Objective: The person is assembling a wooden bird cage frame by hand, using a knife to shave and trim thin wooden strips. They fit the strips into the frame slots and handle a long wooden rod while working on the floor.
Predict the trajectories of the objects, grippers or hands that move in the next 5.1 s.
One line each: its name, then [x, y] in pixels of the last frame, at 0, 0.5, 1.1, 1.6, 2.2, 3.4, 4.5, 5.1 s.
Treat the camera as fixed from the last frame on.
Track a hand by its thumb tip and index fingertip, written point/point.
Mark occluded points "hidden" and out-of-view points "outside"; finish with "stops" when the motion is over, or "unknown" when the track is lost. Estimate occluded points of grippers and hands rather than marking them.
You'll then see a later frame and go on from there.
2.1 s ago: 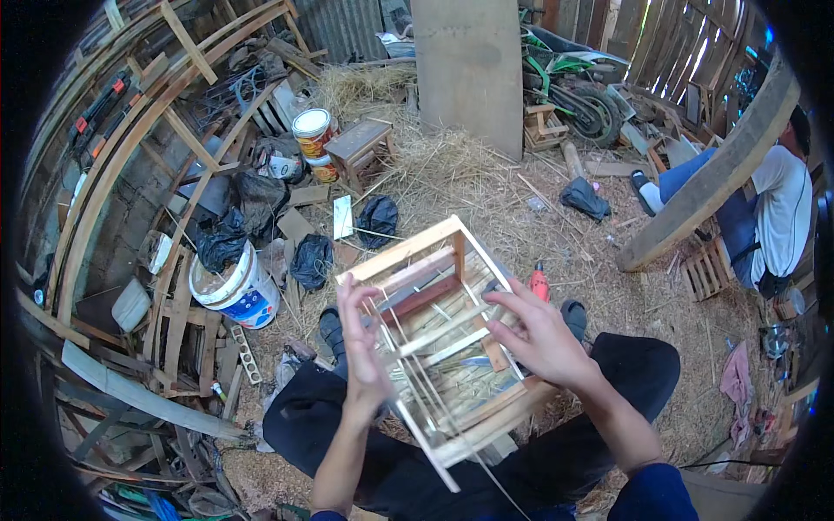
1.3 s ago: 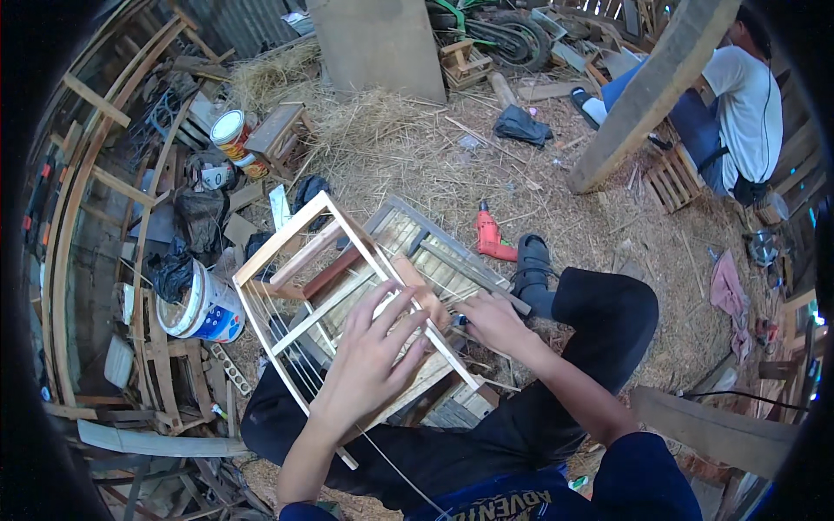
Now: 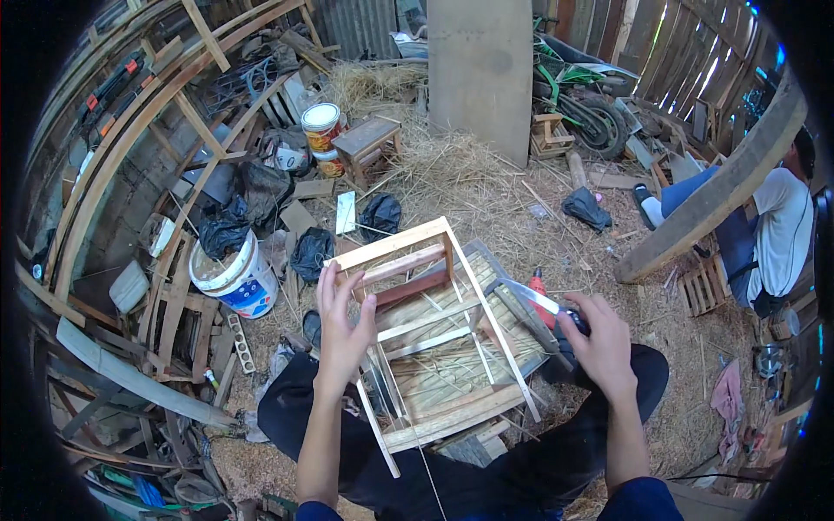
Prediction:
wooden bird cage frame: [424, 339] [433, 341] [448, 350] [438, 361] [444, 355] [460, 361] [467, 355] [478, 356]
black-handled knife: [550, 306] [475, 288] [463, 289] [417, 326] [450, 306] [444, 337] [431, 325] [450, 320]
long thin wooden rod: [410, 423] [406, 390] [438, 403] [430, 410] [473, 410] [481, 404] [494, 423] [504, 421]
left hand: [370, 299]/[359, 275] [372, 278]/[370, 269] [380, 278]/[372, 277] [376, 302]/[362, 298] [363, 298]/[344, 282] [389, 333]/[398, 320] [419, 361]/[413, 340] [429, 346]/[428, 344]
right hand: [562, 318]/[569, 299] [477, 314]/[500, 296] [482, 307]/[499, 289] [415, 356]/[439, 316] [436, 316]/[444, 302] [456, 350]/[470, 327] [447, 334]/[461, 309] [465, 329]/[487, 308]

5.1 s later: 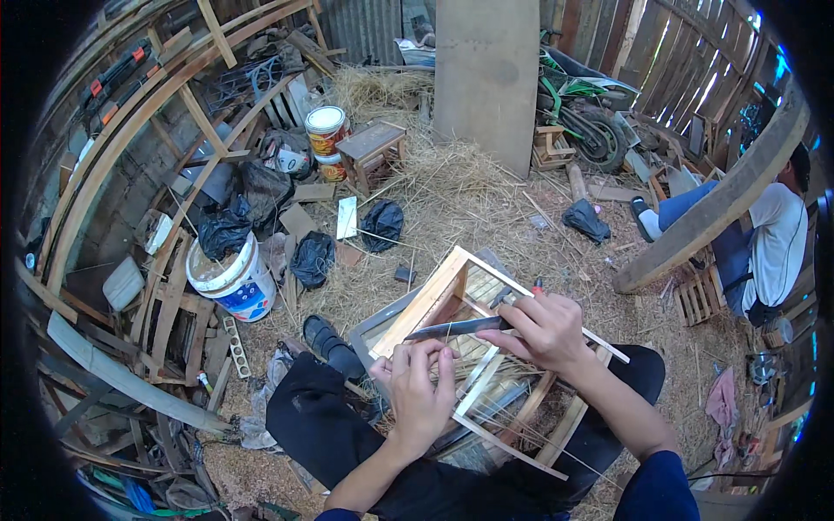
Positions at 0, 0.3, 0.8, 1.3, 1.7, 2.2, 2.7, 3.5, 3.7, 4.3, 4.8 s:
black-handled knife: [467, 327] [464, 327] [442, 332] [444, 333] [458, 325] [491, 303] [499, 310] [437, 329] [441, 328] [490, 284] [471, 286]
long thin wooden rod: [521, 426] [522, 423] [521, 424] [516, 423] [517, 419] [515, 414] [516, 414] [524, 422] [521, 417] [510, 411] [520, 409]
left hand: [446, 354]/[445, 351] [455, 351]/[455, 350] [455, 342]/[452, 353] [454, 348]/[450, 358] [455, 345]/[451, 354] [443, 340]/[441, 361] [443, 340]/[444, 358] [454, 339]/[449, 352] [455, 339]/[450, 355] [446, 342]/[441, 361] [442, 339]/[440, 353]
right hand: [482, 336]/[504, 315] [478, 337]/[504, 320] [467, 341]/[475, 314] [470, 336]/[474, 309] [484, 326]/[491, 301] [517, 309]/[530, 287] [519, 319]/[533, 301] [466, 336]/[472, 312] [468, 335]/[470, 309] [530, 288]/[537, 271] [491, 301]/[498, 283]

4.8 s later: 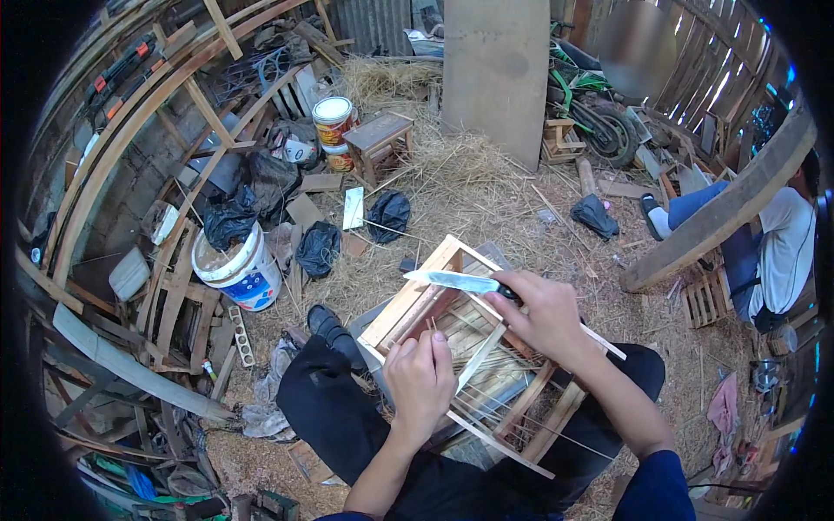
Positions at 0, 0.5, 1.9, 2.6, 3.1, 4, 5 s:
wooden bird cage frame: [485, 358] [485, 358] [485, 355] [487, 354] [498, 357] [478, 370] [463, 376]
black-handled knife: [469, 283] [463, 293] [463, 286] [568, 259] [548, 281] [502, 306] [498, 306]
long thin wooden rod: [515, 409] [515, 414] [499, 411] [510, 417] [500, 419] [480, 435] [474, 427]
left hand: [438, 336]/[436, 349] [420, 327]/[422, 323] [388, 310]/[382, 286] [505, 348]/[512, 322] [511, 323]/[538, 301] [506, 355]/[532, 326] [376, 335]/[388, 314]
right hand: [489, 299]/[497, 280] [483, 307]/[493, 289] [484, 301]/[493, 284] [586, 296]/[584, 266] [563, 299]/[558, 278] [524, 324]/[513, 300] [400, 366]/[408, 361]

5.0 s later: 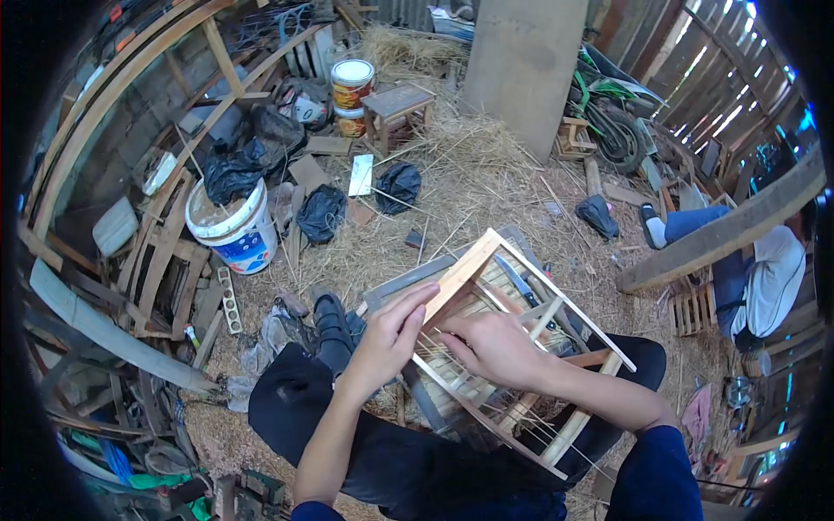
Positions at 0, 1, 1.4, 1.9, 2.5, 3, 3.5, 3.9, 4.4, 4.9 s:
wooden bird cage frame: [508, 354] [513, 349] [512, 350] [513, 354] [513, 352] [514, 351] [516, 352] [522, 352] [522, 353] [502, 308]
long thin wooden rod: [515, 406] [516, 404] [515, 404] [518, 406] [518, 406] [516, 405] [514, 406] [526, 413] [531, 414] [534, 358]
left hand: [419, 307]/[431, 286] [418, 309]/[434, 286] [416, 310]/[435, 287] [416, 307]/[432, 285] [417, 308]/[432, 286] [412, 309]/[427, 288] [419, 310]/[430, 287] [508, 347]/[515, 313] [514, 348]/[517, 322] [486, 299]/[482, 282]
right hand: [442, 342]/[446, 336] [429, 331]/[439, 338] [428, 331]/[436, 337] [438, 339]/[450, 340] [436, 340]/[447, 342] [434, 339]/[445, 339] [434, 338]/[442, 336] [532, 369]/[531, 347] [568, 380]/[569, 371] [630, 354]/[618, 324]

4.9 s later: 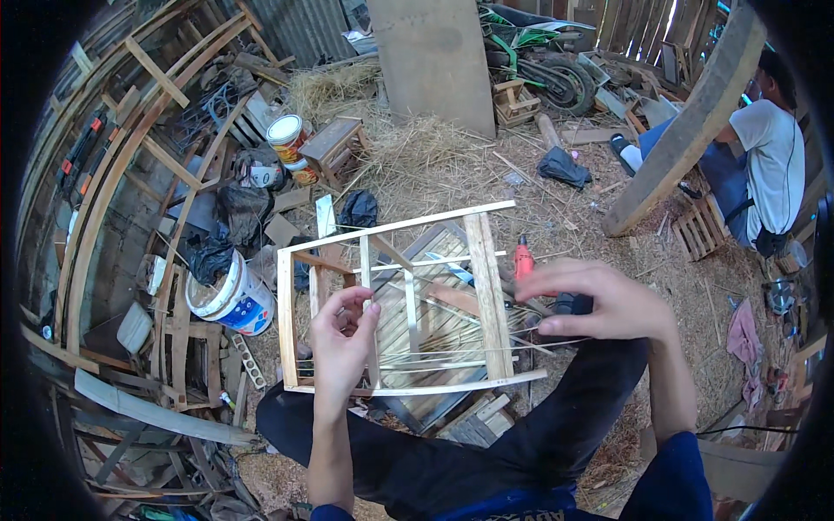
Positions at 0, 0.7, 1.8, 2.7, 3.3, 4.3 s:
long thin wooden rod: [450, 350] [444, 340] [485, 332] [491, 329] [493, 330] [498, 333]
left hand: [375, 307]/[370, 292] [385, 317]/[376, 297] [476, 342]/[481, 325] stops
right hand: [535, 329]/[514, 297] [492, 316]/[492, 306] [502, 329]/[504, 322] [500, 333]/[503, 324] [497, 335]/[500, 320] [516, 345]/[510, 312]

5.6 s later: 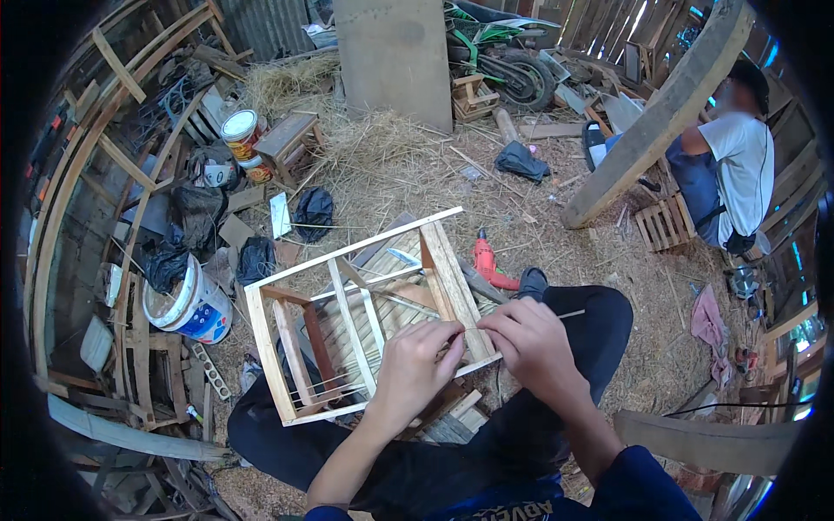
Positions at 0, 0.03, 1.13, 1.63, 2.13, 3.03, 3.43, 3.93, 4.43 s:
wooden bird cage frame: [365, 319] [364, 320] [379, 309] [361, 307] [359, 314] [346, 325] stops
black-handled knife: [408, 259] [408, 259] [442, 286] [445, 285] [568, 219] [454, 337] [454, 337] [451, 332] [447, 328]
long thin wooden rod: [472, 327] [470, 328] [460, 341] [441, 342] [438, 334] [443, 336] [448, 334] [447, 332] [445, 327]
left hand: [459, 341]/[456, 330] [458, 342]/[456, 330] [444, 356]/[439, 349] [421, 352]/[418, 345] [427, 340]/[424, 336] [433, 341]/[429, 336] stops
right hand: [492, 335]/[487, 321] [492, 334]/[487, 321] [454, 296]/[448, 280] [464, 306]/[460, 286] [571, 284]/[565, 261] [493, 383]/[491, 353] [490, 393]/[478, 345] [489, 396]/[473, 350] [489, 392]/[470, 346]

